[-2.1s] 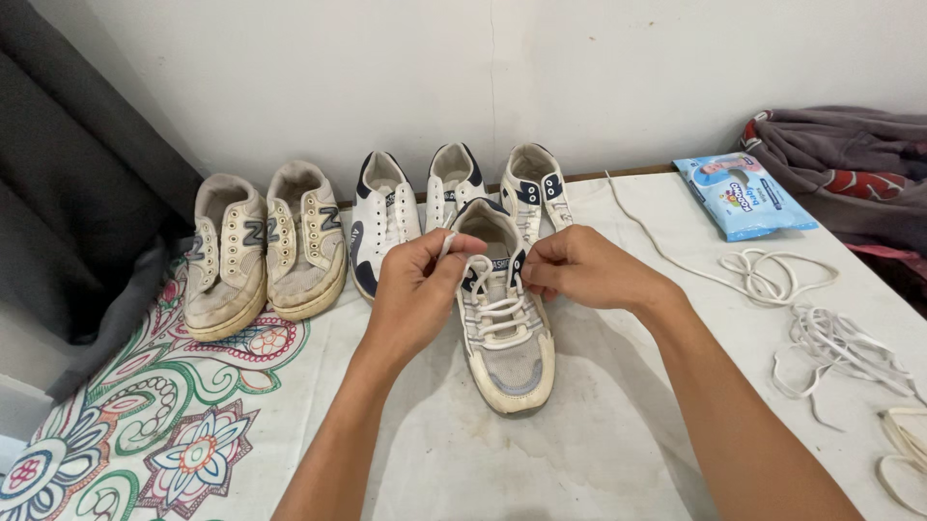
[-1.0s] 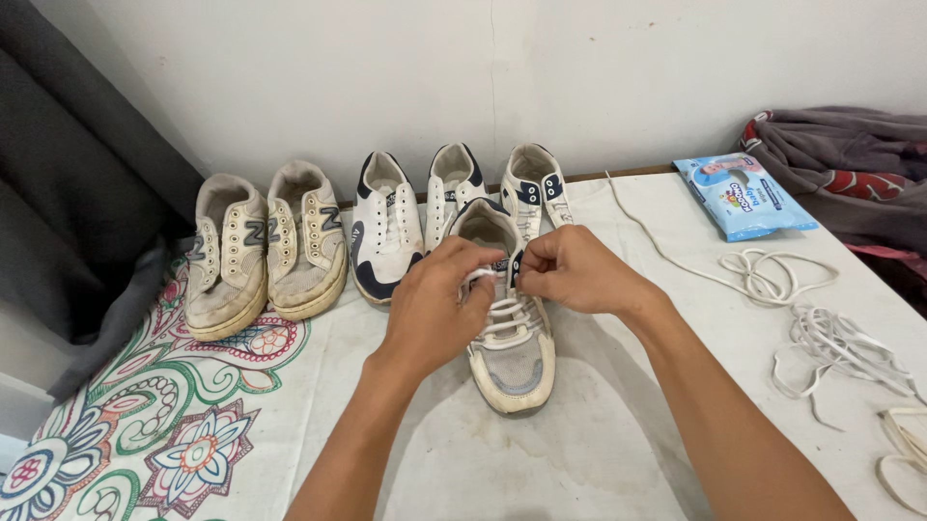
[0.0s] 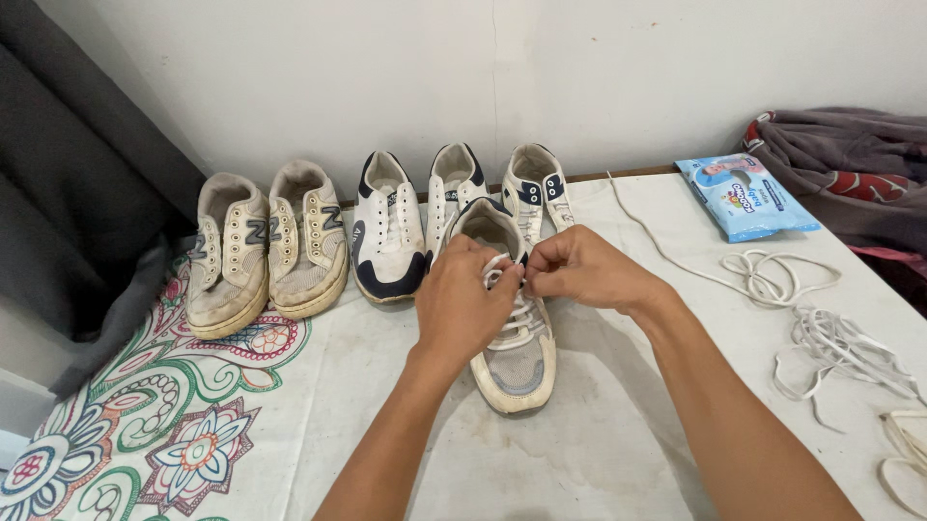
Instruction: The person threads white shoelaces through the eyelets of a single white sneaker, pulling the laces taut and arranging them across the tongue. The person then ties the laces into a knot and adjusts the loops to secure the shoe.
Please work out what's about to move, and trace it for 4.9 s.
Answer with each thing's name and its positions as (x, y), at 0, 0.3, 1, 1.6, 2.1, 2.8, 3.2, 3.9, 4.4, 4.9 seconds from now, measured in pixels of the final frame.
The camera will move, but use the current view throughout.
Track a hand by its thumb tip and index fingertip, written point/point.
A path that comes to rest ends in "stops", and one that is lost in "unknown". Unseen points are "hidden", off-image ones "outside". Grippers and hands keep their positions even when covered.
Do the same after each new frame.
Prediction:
left hand: (515, 272)/(504, 268) (510, 269)/(500, 270) (475, 272)/(461, 270) (471, 270)/(494, 262) (470, 268)/(492, 263) (471, 263)/(487, 263) (472, 262)/(488, 263) (486, 283)/(479, 271) (480, 283)/(468, 280) (444, 227)/(448, 237)
right hand: (535, 287)/(533, 292) (527, 280)/(530, 288) (539, 277)/(536, 289) (534, 276)/(538, 281) (534, 281)/(542, 278) (540, 281)/(542, 279) (542, 282)/(541, 276) (527, 260)/(509, 259) (520, 279)/(516, 257) (516, 282)/(520, 260)

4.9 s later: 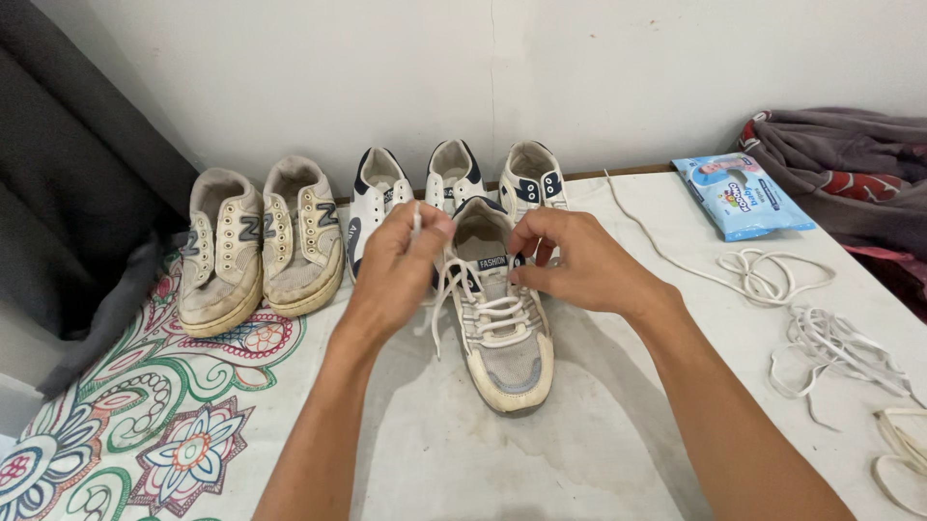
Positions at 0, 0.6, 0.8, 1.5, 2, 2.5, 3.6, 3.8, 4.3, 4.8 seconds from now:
left hand: (442, 224)/(446, 234) (476, 238)/(469, 242) (500, 272)/(495, 260) (472, 287)/(481, 271) (475, 288)/(486, 264) (468, 289)/(483, 266) (504, 265)/(492, 265) (495, 261)/(489, 258) (449, 272)/(471, 236) (455, 267)/(472, 253)
right hand: (514, 280)/(518, 258) (520, 261)/(530, 255) (523, 284)/(534, 274) (597, 252)/(604, 255) (527, 282)/(535, 282) (618, 255)/(626, 258) (577, 299)/(589, 304) (598, 265)/(605, 276) (645, 116)/(634, 123) (595, 142)/(584, 143)

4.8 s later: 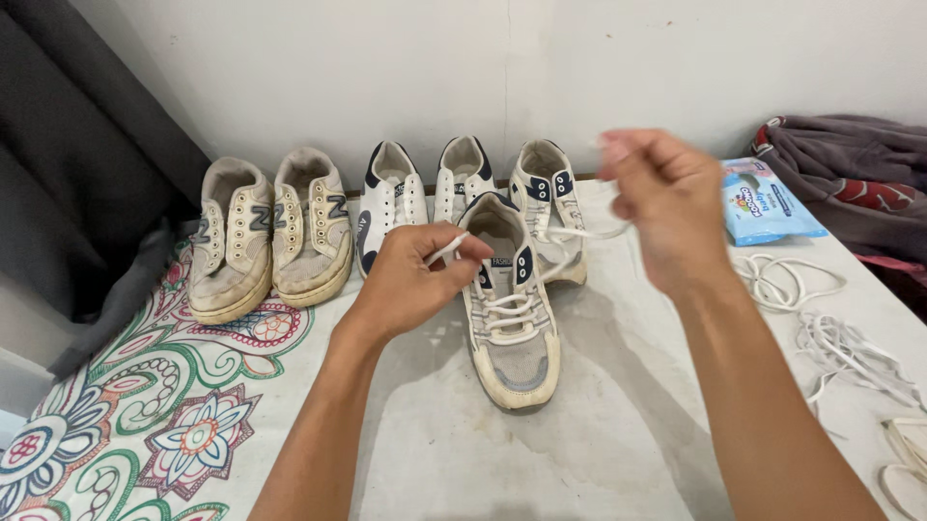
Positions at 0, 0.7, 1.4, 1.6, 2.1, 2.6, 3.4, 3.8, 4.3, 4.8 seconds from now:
white shoelace: (511, 297) (509, 298) (505, 302) (503, 303) (504, 304) (504, 302) (497, 302) stops
left hand: (471, 266)/(488, 252) (475, 286)/(475, 270) (470, 285)/(471, 273) (467, 284)/(468, 272) (470, 287)/(469, 276) (475, 294)/(473, 279) (471, 283)/(459, 281) (338, 253)/(339, 259) (471, 291)/(460, 283) (403, 244)/(409, 262)
right hand: (615, 146)/(604, 146) (518, 265)/(516, 259) (505, 285)/(503, 273) (500, 289)/(498, 277) (501, 287)/(497, 288) (501, 287)/(497, 289) (493, 272)/(506, 275) (502, 273)/(509, 274) (519, 239)/(499, 238) (532, 225)/(512, 248)

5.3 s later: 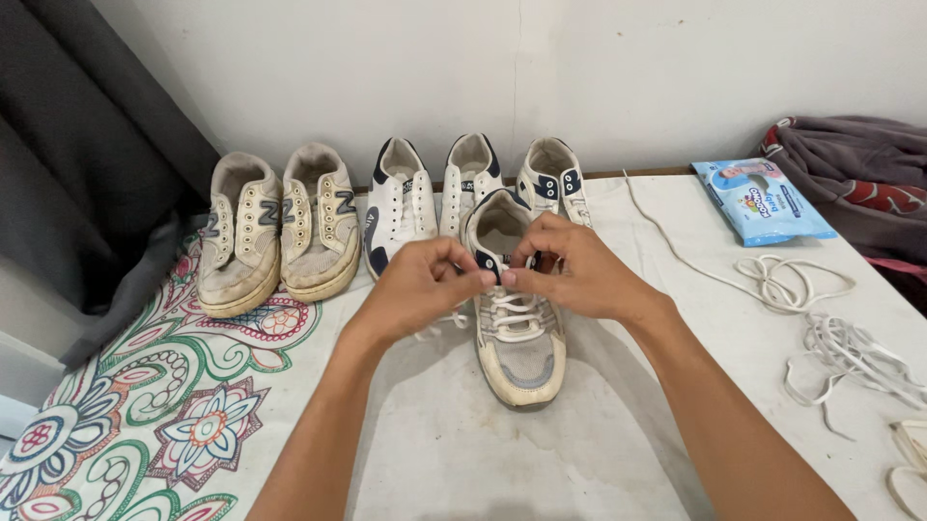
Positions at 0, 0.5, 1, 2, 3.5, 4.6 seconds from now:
left hand: (483, 280)/(471, 280) (467, 282)/(460, 294) (493, 298)/(479, 286) (434, 309)/(444, 302) (464, 223)/(475, 202) (521, 273)/(518, 270)
right hand: (511, 279)/(524, 275) (529, 247)/(538, 272) (533, 326)/(530, 287) (541, 271)/(530, 276) (545, 272)/(525, 257) (546, 264)/(535, 259)

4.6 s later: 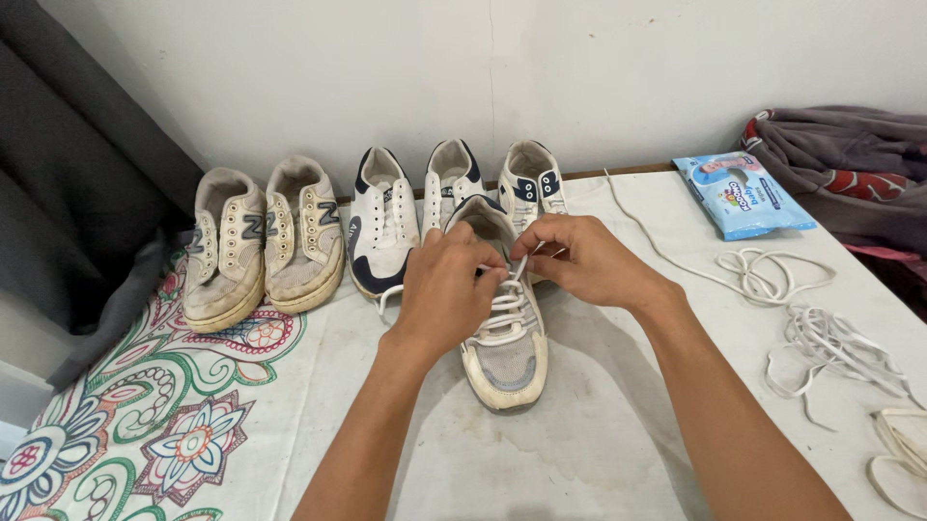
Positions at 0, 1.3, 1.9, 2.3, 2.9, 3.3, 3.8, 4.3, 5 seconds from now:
left hand: (502, 275)/(499, 272) (473, 238)/(477, 264) (468, 238)/(471, 269) (467, 241)/(473, 268) (472, 246)/(468, 274) (476, 266)/(475, 263) (458, 284)/(472, 271) (469, 274)/(472, 266) (466, 274)/(489, 262)
right hand: (528, 264)/(516, 260) (556, 268)/(558, 274) (629, 225)/(628, 210) (525, 287)/(528, 265) (590, 256)/(601, 250) (575, 258)/(575, 238) (529, 282)/(533, 283) (535, 274)/(535, 277) (540, 269)/(532, 269)

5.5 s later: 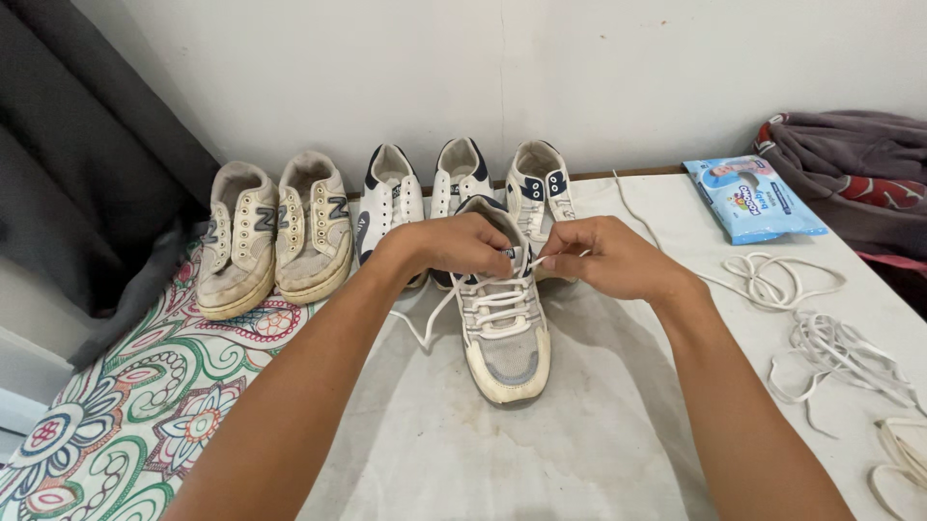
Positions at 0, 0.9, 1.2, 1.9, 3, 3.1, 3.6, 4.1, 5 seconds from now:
left hand: (503, 276)/(496, 279) (499, 263)/(502, 273) (496, 259)/(493, 273) (493, 272)/(507, 268) (498, 270)/(502, 271) (499, 274)/(501, 274) (485, 254)/(482, 266) (502, 269)/(495, 275) (513, 274)/(503, 272)
right hand: (550, 266)/(547, 269) (545, 265)/(547, 273) (595, 224)/(596, 240) (686, 129)/(682, 156) (533, 217)/(527, 187) (521, 243)/(504, 220) (524, 279)/(515, 265) (506, 275)/(510, 261) (524, 282)/(514, 254)

